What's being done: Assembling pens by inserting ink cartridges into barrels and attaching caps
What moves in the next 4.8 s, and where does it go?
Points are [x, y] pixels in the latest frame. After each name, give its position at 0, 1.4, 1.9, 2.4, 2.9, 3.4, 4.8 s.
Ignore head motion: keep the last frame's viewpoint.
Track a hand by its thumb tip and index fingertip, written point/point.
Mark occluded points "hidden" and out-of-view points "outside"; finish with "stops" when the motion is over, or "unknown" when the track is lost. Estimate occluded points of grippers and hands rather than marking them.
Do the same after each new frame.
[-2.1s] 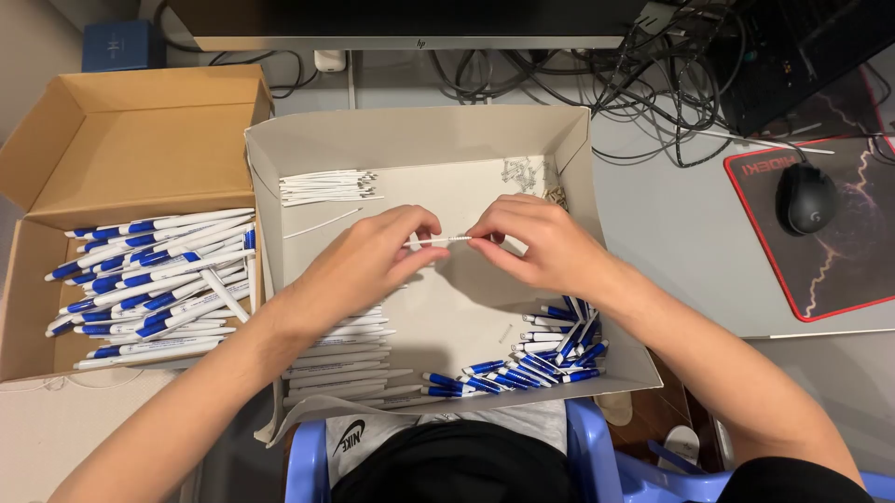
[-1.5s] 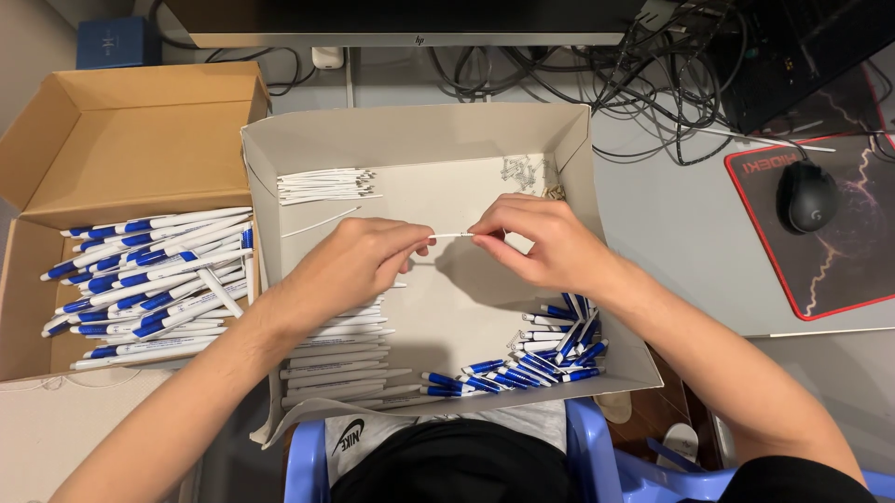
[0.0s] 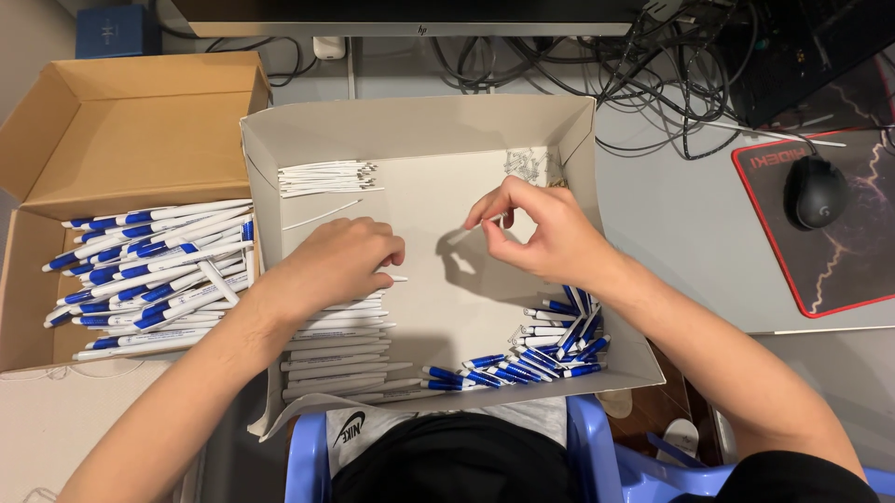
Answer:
white pen barrel: [372, 278] [434, 203] [431, 224] [399, 226] [401, 227] stops
blue and white pen cap: hidden hidden hidden hidden hidden [471, 345] [425, 245]
left hand: [384, 280]/[390, 267] [404, 214]/[412, 186] [420, 243]/[432, 242] [399, 256]/[411, 252] [396, 253]/[407, 256] [392, 257]/[403, 262] [420, 257]/[422, 242]
right hand: [482, 224]/[490, 224] [508, 198]/[476, 185] [499, 228]/[490, 154] [496, 330]/[499, 321] [493, 353]/[495, 330] [489, 352]/[483, 332] [526, 185]/[528, 183]

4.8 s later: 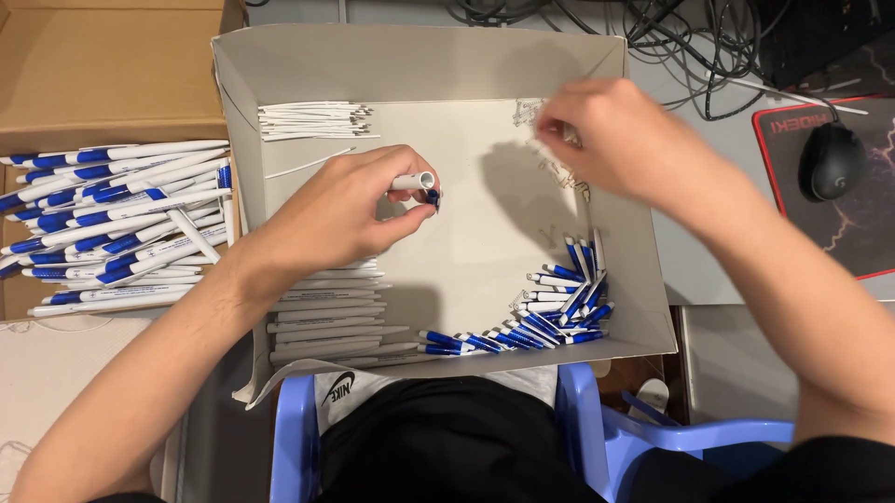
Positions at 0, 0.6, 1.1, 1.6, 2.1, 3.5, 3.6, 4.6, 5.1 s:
white pen barrel: [406, 183] [416, 197] [420, 202] [408, 187] [416, 195] [423, 210] [424, 212] [417, 192] [425, 179]
blue and white pen cap: [432, 198] [427, 211] [426, 212] [437, 208] [450, 222] [450, 236] [451, 236] [457, 217] [516, 164]
small beige clicker insert: hidden hidden hidden [508, 160] [476, 182] hidden hidden hidden hidden
left hand: [426, 212]/[428, 196] [421, 223]/[418, 206] [415, 222]/[411, 215] [429, 221]/[432, 211] [439, 245]/[406, 228] [437, 248]/[411, 237] [435, 247]/[412, 238] [439, 232]/[408, 226] [426, 194]/[433, 179]
right hand: [545, 135]/[547, 134] [613, 146]/[601, 165] [572, 152]/[584, 155] [511, 170]/[500, 155] [494, 186]/[477, 183] [470, 220]/[465, 227] [469, 222]/[472, 231] [460, 227]/[453, 203] [511, 164]/[507, 155]

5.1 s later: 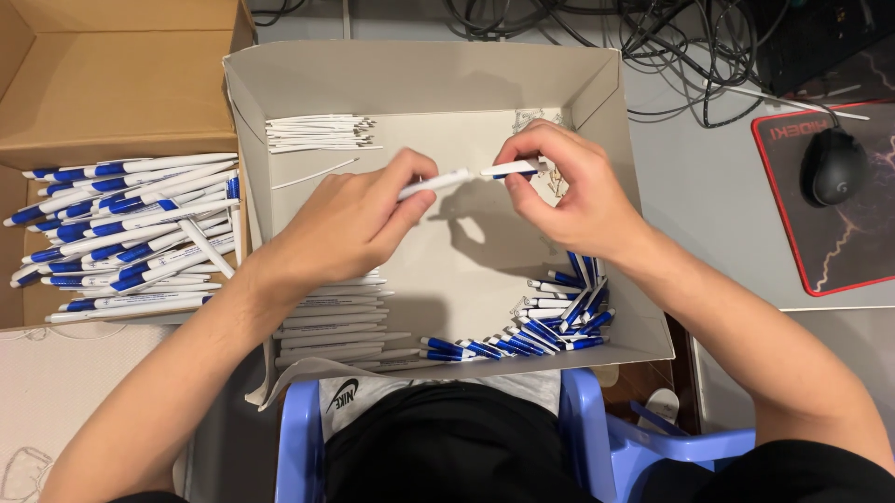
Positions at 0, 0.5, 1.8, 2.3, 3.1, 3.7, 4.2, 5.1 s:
white pen barrel: [424, 186] [425, 194] [418, 221] stops
blue and white pen cap: [512, 170] [497, 186] [471, 218] [477, 218] [472, 216] stops
left hand: [424, 201]/[432, 186] [424, 203]/[433, 199] [442, 222]/[441, 218] [443, 232]/[454, 207] [444, 237]/[450, 211] [444, 231]/[445, 211] [437, 217]/[436, 211] [440, 236]/[442, 216]
right hand: [507, 170]/[503, 162] [488, 187]/[477, 180] [474, 220]/[473, 224] [479, 223]/[488, 239] [482, 212]/[490, 227] [480, 210]/[476, 211] [477, 220]/[474, 205] [477, 218]/[477, 223]

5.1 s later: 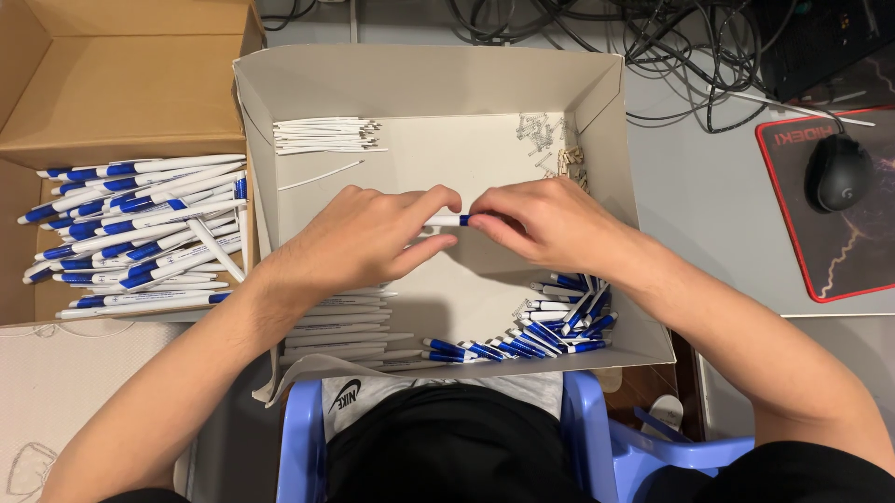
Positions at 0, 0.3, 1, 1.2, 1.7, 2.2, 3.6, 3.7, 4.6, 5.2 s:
thin white ink cartridge: [322, 176] [322, 176] [322, 176] [322, 176] [322, 176] [322, 176] [322, 176] [322, 176] [347, 194] [375, 178]
left hand: [443, 237]/[445, 217] [440, 226]/[441, 224] [441, 234]/[440, 223] [445, 243]/[443, 225] [440, 232]/[437, 237] [448, 226]/[454, 222] [157, 222]/[144, 200] [178, 182]/[179, 177] [339, 191]/[335, 199] [365, 182]/[367, 180]
right hand: [479, 220]/[479, 224] [471, 238]/[468, 212] [478, 218]/[489, 236] [478, 219]/[491, 238] [477, 220]/[460, 211] [480, 212]/[472, 202] [497, 206]/[532, 226] [500, 204]/[535, 226] [517, 188]/[525, 211] [534, 238]/[555, 241]

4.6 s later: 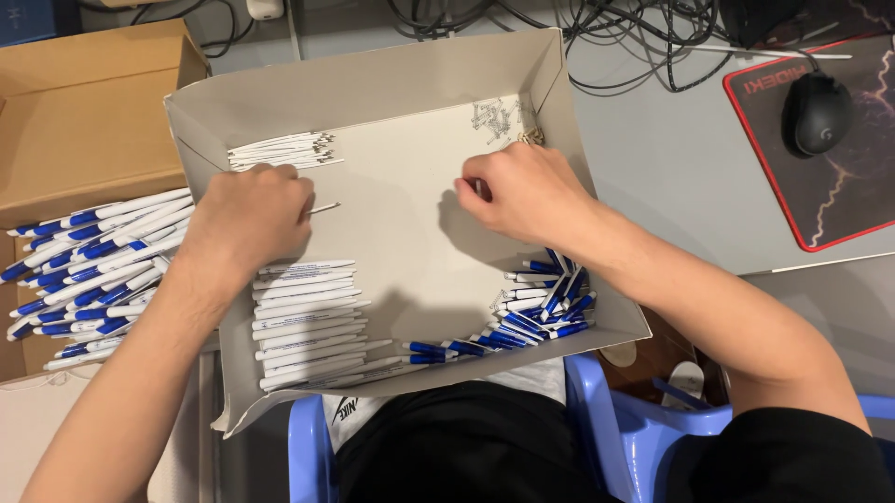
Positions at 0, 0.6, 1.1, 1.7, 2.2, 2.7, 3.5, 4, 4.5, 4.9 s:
thin white ink cartridge: [306, 212] [326, 194] [327, 191] [374, 219] [376, 216] [377, 224] [385, 229] [390, 221] [395, 223] [425, 212]
small metal spring: hidden hidden hidden [415, 196] [409, 198] [407, 208] [402, 221] hidden hidden hidden
left hand: [295, 211]/[294, 219] [315, 200]/[318, 197] [316, 199]/[314, 199] [358, 228]/[364, 225] [355, 225]/[368, 227] [360, 231]/[368, 233] [373, 234]/[376, 239] [364, 234]/[386, 233] [375, 239]/[392, 236] [345, 230]/[353, 214]
right hand: [468, 183]/[482, 205] [501, 230]/[524, 229] [490, 210]/[499, 212] [438, 187]/[413, 188] [429, 190]/[417, 193] [425, 201]/[414, 204] [420, 214]/[410, 220] [422, 209]/[415, 218] [413, 215]/[406, 222] [425, 215]/[432, 211]

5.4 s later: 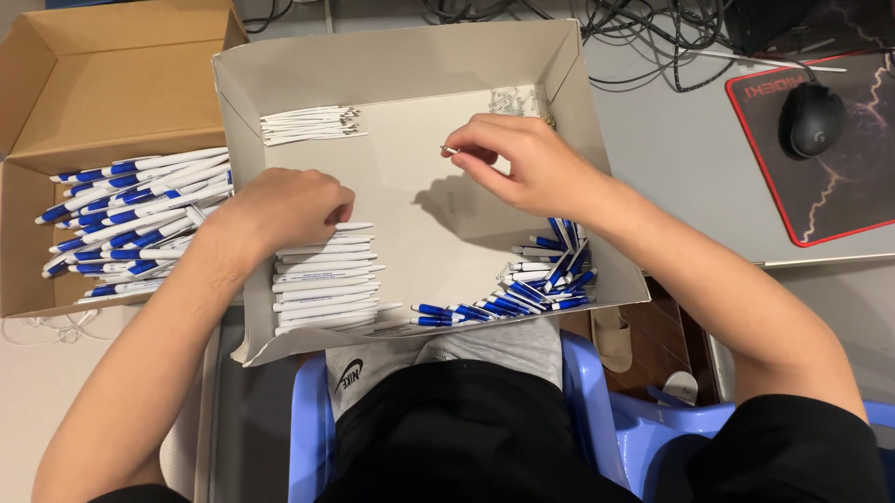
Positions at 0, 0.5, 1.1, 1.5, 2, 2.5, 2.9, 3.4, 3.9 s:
thin white ink cartridge: [453, 151] [469, 145] [467, 188] [455, 178] hidden hidden hidden hidden hidden
white pen barrel: [330, 226] [316, 187] [361, 210] [346, 206] [370, 205] [369, 214] [379, 215] [380, 232] [371, 233]
blue and white pen cap: hidden hidden hidden hidden hidden hidden hidden [497, 154] [476, 159]
left hand: [322, 230]/[333, 226] [341, 212]/[330, 190] [357, 236]/[354, 226] [347, 234]/[335, 219] [374, 241]/[383, 213] [371, 241]/[378, 218] [371, 241]/[379, 224] [380, 252]/[381, 233] [377, 252]/[377, 235]
right hand: [458, 151]/[446, 154] [484, 147]/[463, 145] [472, 192]/[466, 185] [459, 179]/[456, 176] [443, 216]/[396, 185] [524, 224]/[531, 214] [531, 241]/[548, 229] [492, 166]/[478, 166] [471, 148]/[476, 149]

